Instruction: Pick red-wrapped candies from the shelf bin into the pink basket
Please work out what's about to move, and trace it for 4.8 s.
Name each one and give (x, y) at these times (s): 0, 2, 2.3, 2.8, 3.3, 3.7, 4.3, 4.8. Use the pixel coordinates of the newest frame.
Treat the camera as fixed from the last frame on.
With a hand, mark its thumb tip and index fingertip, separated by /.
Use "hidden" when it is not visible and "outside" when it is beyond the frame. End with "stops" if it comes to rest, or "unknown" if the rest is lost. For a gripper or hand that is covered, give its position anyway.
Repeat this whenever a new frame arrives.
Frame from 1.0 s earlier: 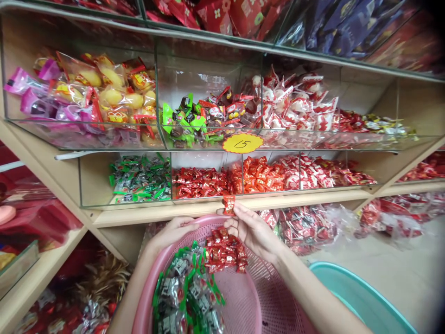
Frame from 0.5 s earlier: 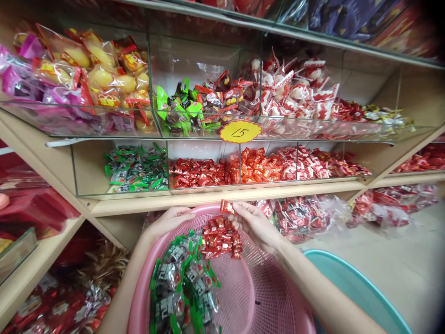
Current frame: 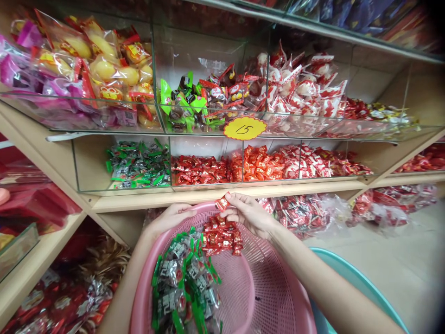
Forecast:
pink plastic basket: (222, 281) (219, 289) (217, 280) (216, 273) (218, 263) (219, 260) (219, 262) (220, 269)
red-wrapped candy: (222, 203) hidden (201, 226) (203, 227) hidden hidden hidden hidden
red-wrapped candy: hidden hidden hidden hidden hidden hidden (216, 172) (228, 198)
left hand: (197, 213)/(200, 215) (192, 215)/(193, 220) (191, 214)/(190, 221) (192, 214)/(193, 219) (193, 213)/(194, 218) (193, 213)/(194, 218) (194, 212)/(194, 218) (197, 211)/(198, 218)

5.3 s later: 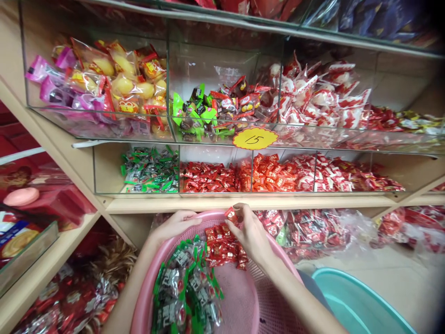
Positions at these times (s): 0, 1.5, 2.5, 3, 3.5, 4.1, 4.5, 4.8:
pink plastic basket: (224, 288) (223, 285) (223, 274) (222, 273) (227, 271) stops
red-wrapped candy: (231, 214) (208, 233) hidden hidden hidden hidden hidden hidden
red-wrapped candy: hidden hidden hidden (225, 177) (248, 199) (254, 203) (252, 205) (249, 210)
right hand: (231, 221)/(233, 208) (203, 232)/(214, 226) (225, 170)/(222, 171) (227, 174)/(226, 176) (259, 196)/(257, 199) (265, 210)/(265, 212) (260, 212)/(263, 216) (260, 215)/(261, 215)

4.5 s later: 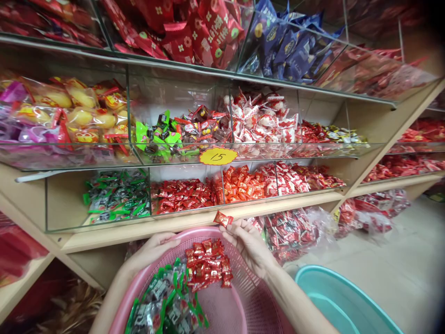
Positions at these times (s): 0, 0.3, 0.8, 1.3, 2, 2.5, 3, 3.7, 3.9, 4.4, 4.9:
pink plastic basket: (206, 297) (205, 297) (206, 300) (203, 311) (201, 316) (203, 327) (202, 330) (203, 326) (203, 325) (202, 323) (200, 316)
red-wrapped candy: (223, 219) (221, 224) (226, 225) (224, 230) (215, 234) (209, 247) (204, 245) (201, 245) stops
left hand: (182, 240)/(184, 246) (182, 240)/(184, 246) (182, 239)/(184, 245) (178, 243)/(181, 248) (175, 245)/(180, 246) stops
right hand: (230, 225)/(234, 228) (230, 228)/(233, 228) (234, 229)/(235, 219) (232, 233)/(235, 229) (219, 242)/(218, 228) (213, 248)/(210, 239) (205, 249)/(206, 236) (202, 252)/(193, 240) (199, 254)/(193, 238) (202, 251)/(196, 236) (201, 250)/(199, 239)

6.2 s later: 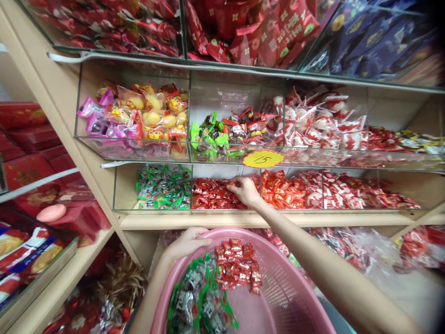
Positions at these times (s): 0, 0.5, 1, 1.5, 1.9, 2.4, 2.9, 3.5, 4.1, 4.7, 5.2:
pink plastic basket: (240, 299) (242, 306) (243, 314) (245, 316) (244, 319) (242, 307) (243, 308) (240, 304) stops
red-wrapped candy: (230, 186) (242, 230) (249, 235) (250, 238) (257, 242) (261, 244) (262, 242) (267, 245) (265, 246) (260, 249) (255, 245)
right hand: (229, 187)/(230, 186) (252, 237)/(244, 230) (259, 239)/(247, 232) (253, 248)/(253, 218) (258, 247)/(256, 237) (263, 246)/(259, 236) (267, 249)/(270, 240) (270, 246)/(266, 239) (262, 257)/(263, 240) (261, 257)/(257, 239) (257, 251)/(250, 236)

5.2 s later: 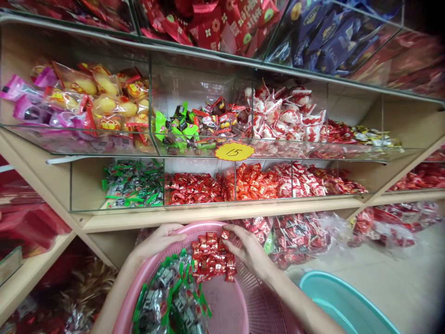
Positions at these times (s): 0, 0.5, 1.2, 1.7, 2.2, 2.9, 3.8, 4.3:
pink plastic basket: (210, 295) (209, 296) (207, 292) (208, 286) (211, 285) (209, 290) stops
red-wrapped candy: (227, 237) (216, 239) hidden hidden hidden hidden hidden hidden
red-wrapped candy: hidden hidden hidden hidden hidden (212, 185) (228, 231) (230, 240)
right hand: (228, 242)/(222, 228) (221, 246)/(211, 233) (221, 243)/(214, 235) (220, 254)/(216, 236) (215, 187)/(213, 187) (214, 184)/(211, 188) (237, 228)/(236, 229) (234, 246)/(233, 236)

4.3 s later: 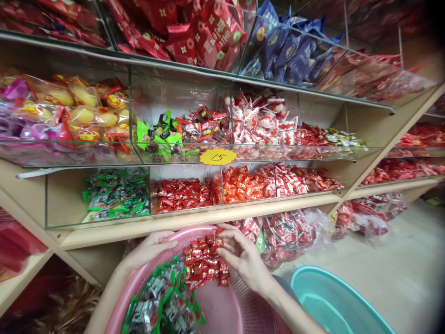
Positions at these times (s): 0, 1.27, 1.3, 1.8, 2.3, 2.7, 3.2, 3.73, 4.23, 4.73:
pink plastic basket: (202, 297) (199, 308) (199, 308) (200, 304) (203, 310) (199, 317) (199, 317) (200, 314) (198, 308) (200, 296)
red-wrapped candy: (217, 244) (215, 250) (215, 250) (246, 245) (276, 271) (201, 262) (213, 288) (184, 259) (178, 258) hidden
right hand: (221, 250)/(220, 240) (221, 245)/(221, 248) (220, 245)/(221, 248) (249, 247)/(248, 238) (285, 294)/(276, 276) (202, 272)/(205, 256) (214, 302)/(213, 283) (188, 261)/(183, 251) (182, 266)/(179, 262) (177, 269)/(178, 253)

